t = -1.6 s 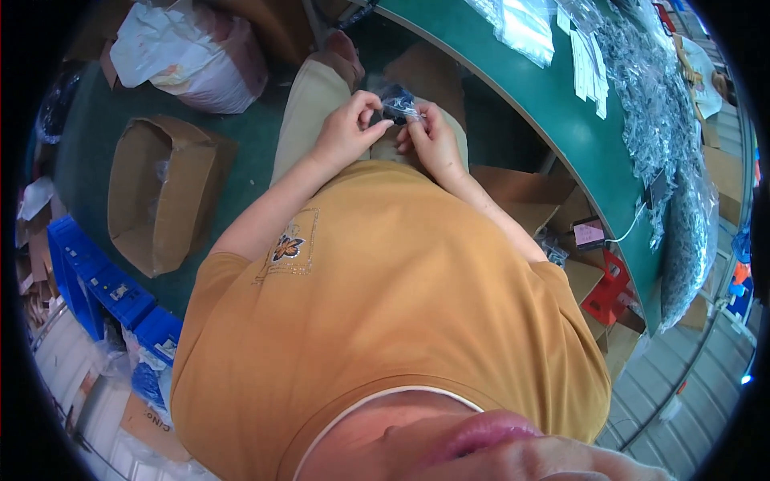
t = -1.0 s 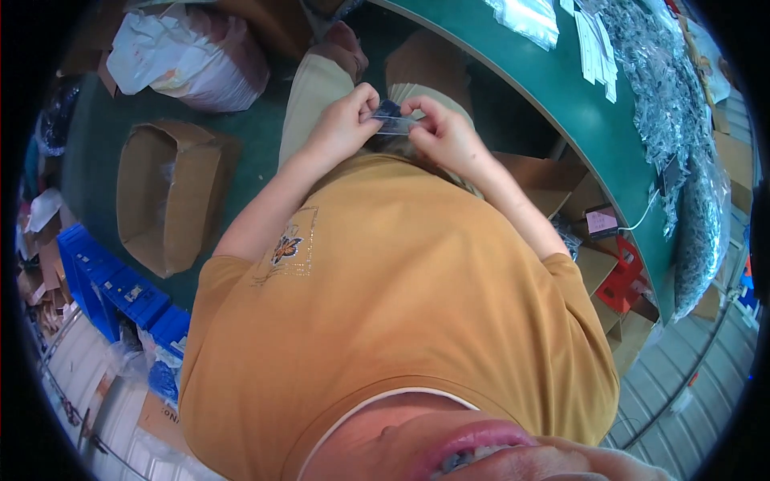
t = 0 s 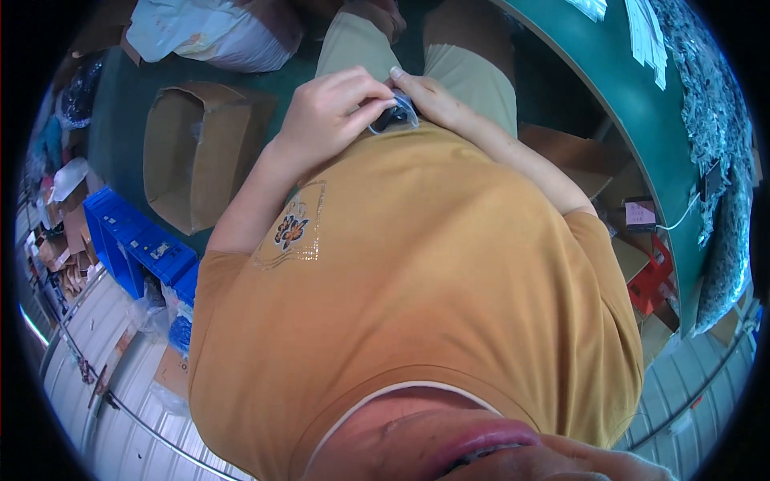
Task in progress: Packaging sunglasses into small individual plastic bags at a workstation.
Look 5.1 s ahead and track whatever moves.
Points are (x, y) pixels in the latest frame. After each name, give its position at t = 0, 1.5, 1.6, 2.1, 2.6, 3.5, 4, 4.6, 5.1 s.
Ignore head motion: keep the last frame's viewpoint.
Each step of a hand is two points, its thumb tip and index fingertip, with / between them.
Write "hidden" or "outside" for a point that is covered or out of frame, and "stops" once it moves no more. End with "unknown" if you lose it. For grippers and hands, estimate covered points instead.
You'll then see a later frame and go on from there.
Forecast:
black goggles in clear bag: (396, 113) (399, 105) (411, 98) (412, 103) (418, 95) (409, 95) (416, 96) (416, 85) (415, 82)
left hand: (385, 104)/(383, 95) (405, 122)/(403, 109) (410, 123)/(410, 112) (400, 118)/(400, 111) (415, 89)/(411, 85) (388, 111)/(365, 102) (404, 101)/(415, 79) (418, 94)/(423, 61) (419, 91)/(422, 51)
right hand: (392, 72)/(381, 97) (394, 68)/(382, 87) (393, 71)/(381, 84) (396, 63)/(387, 85) (443, 90)/(441, 83) (445, 97)/(445, 88) (450, 89)/(448, 86) (452, 79)/(447, 69) (447, 80)/(446, 74)

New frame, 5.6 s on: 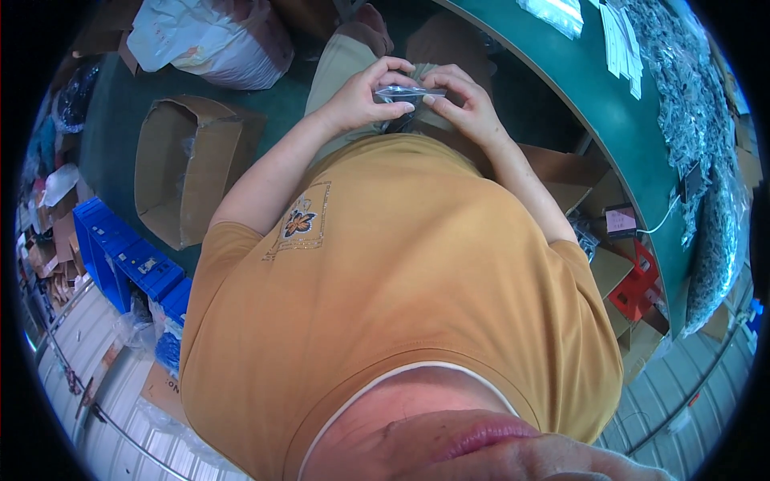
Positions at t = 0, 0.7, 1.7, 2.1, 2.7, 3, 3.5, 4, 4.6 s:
left hand: (407, 110)/(410, 71) (414, 114)/(418, 70) (415, 111)/(417, 62) (422, 109)/(419, 58) (419, 112)/(425, 62) (417, 108)/(424, 60) (420, 107)/(422, 57) (420, 105)/(417, 56) (402, 93)/(394, 86)
right hand: (429, 99)/(427, 91) (420, 101)/(419, 94) (411, 101)/(407, 93) (411, 88)/(402, 81) (421, 103)/(415, 94) (418, 100)/(412, 90) (410, 101)/(403, 90) (407, 86)/(403, 76) (426, 97)/(418, 90)

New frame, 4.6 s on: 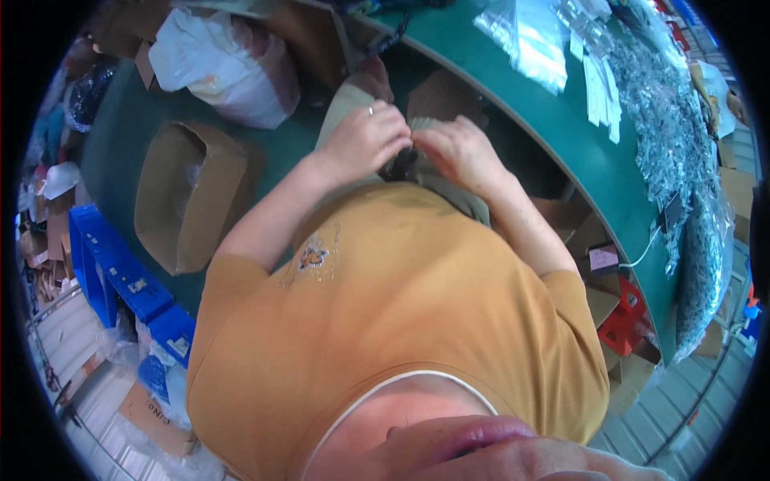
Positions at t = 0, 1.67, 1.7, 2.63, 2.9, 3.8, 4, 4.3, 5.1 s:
black goggles with mirrored lenses: hidden hidden hidden outside hidden outside outside (412, 3) (429, 72)
left hand: (407, 147)/(400, 139) (349, 91)/(343, 88) (347, 91)/(341, 89) (334, 107)/(329, 107) (328, 109)/(322, 108) outside outside (395, 15)/(395, 22) (428, 65)/(443, 76)

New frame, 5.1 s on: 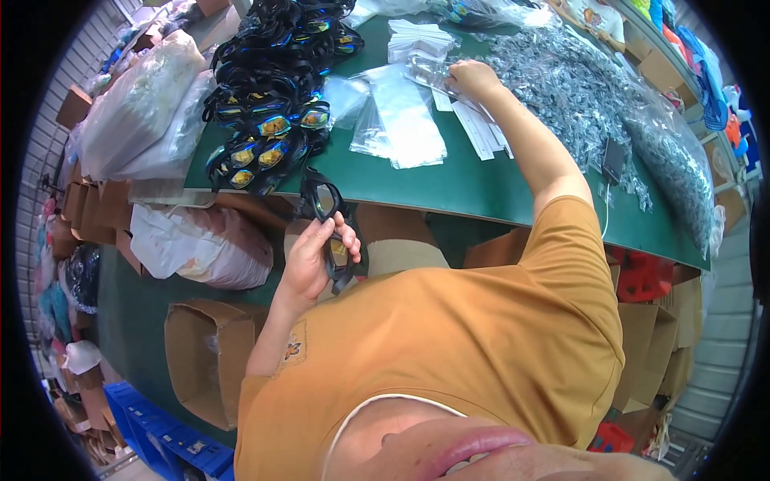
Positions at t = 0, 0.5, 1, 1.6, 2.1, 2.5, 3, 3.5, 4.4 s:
black goggles with mirrored lenses: (331, 225) (323, 219) (336, 191) (293, 199) (354, 234) (345, 226) (375, 205) (364, 220) (362, 222)
small clear accessory packet: hidden hidden hidden hidden hidden (533, 107) (368, 229) (365, 244) hidden
white paper label strip: hidden hidden hidden hidden hidden hidden hidden (481, 136) (355, 214)
left hand: (327, 220)/(341, 221) (322, 207)/(336, 207) (335, 183)/(342, 174) (275, 206)/(269, 187) (356, 230)/(362, 221) (350, 220)/(359, 211) (361, 204)/(383, 203) (366, 223)/(376, 206) (348, 212)/(369, 207)
right hand: (450, 83)/(455, 79) (454, 69)/(457, 67) (350, 194)/(340, 160) (399, 227)/(380, 225) (517, 101)/(519, 99) (532, 99)/(533, 98) (372, 219)/(368, 208) (479, 161)/(487, 143) (372, 253)/(367, 246)

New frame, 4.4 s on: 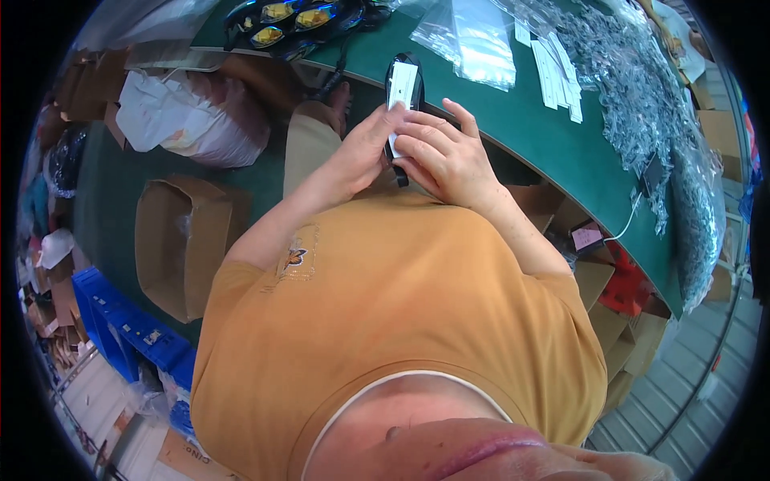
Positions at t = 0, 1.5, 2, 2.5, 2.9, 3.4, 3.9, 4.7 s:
black goggles with mirrored lenses: (404, 118) (395, 117) (387, 118) (381, 120) (378, 123) (377, 120) (377, 128) (371, 127)
white paper label strip: (399, 106) (379, 117) (378, 121) (375, 125) (366, 128) (370, 130) (372, 135) (375, 135)
left hand: (391, 102)/(414, 105) (386, 125)/(405, 123) (379, 129)/(397, 122) (373, 134)/(389, 120) (369, 137)/(386, 126) (369, 142)/(378, 122) (373, 148)/(378, 123) (379, 151)/(378, 119)
right hand: (405, 156)/(404, 146) (413, 47)/(413, 33) (419, 56)/(413, 39) (426, 62)/(417, 50) (420, 68)/(410, 59) (420, 74)/(415, 66) (399, 97)/(403, 87) (380, 101)/(391, 60)

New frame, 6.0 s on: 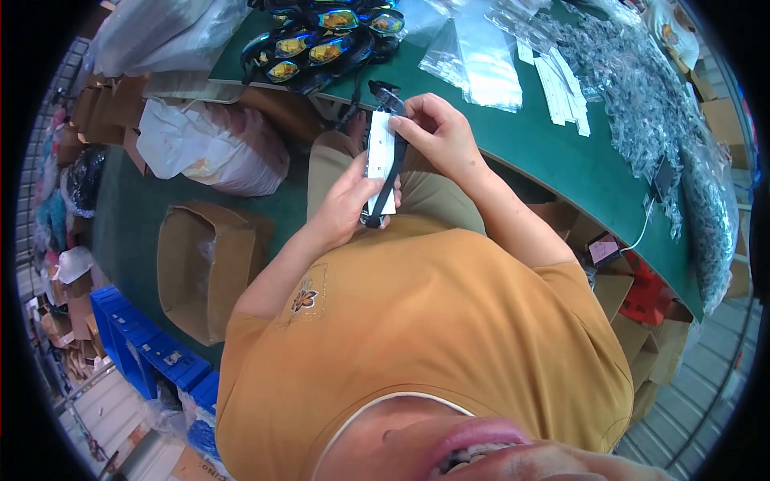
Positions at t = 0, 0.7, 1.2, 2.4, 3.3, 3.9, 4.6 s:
black goggles with mirrored lenses: (381, 159) (351, 187) (352, 198) (350, 210) (413, 143) (574, 143) (572, 143)
white paper label strip: (381, 161) (354, 192) (347, 202) (346, 217) hidden hidden hidden
empty clear plastic bag: hidden hidden hidden hidden hidden (478, 59) (459, 87)
left hand: (379, 179)/(390, 157) (345, 204)/(359, 190) (342, 212)/(364, 193) (362, 199)/(376, 206) (431, 156)/(437, 126) (492, 95)/(496, 80) (438, 111)/(440, 107)
right hand: (393, 124)/(403, 116) (371, 127)/(365, 132) (376, 136)/(367, 131) (386, 188)/(354, 163) (407, 186)/(397, 138) (568, 139)/(558, 132) (559, 145)/(549, 134)

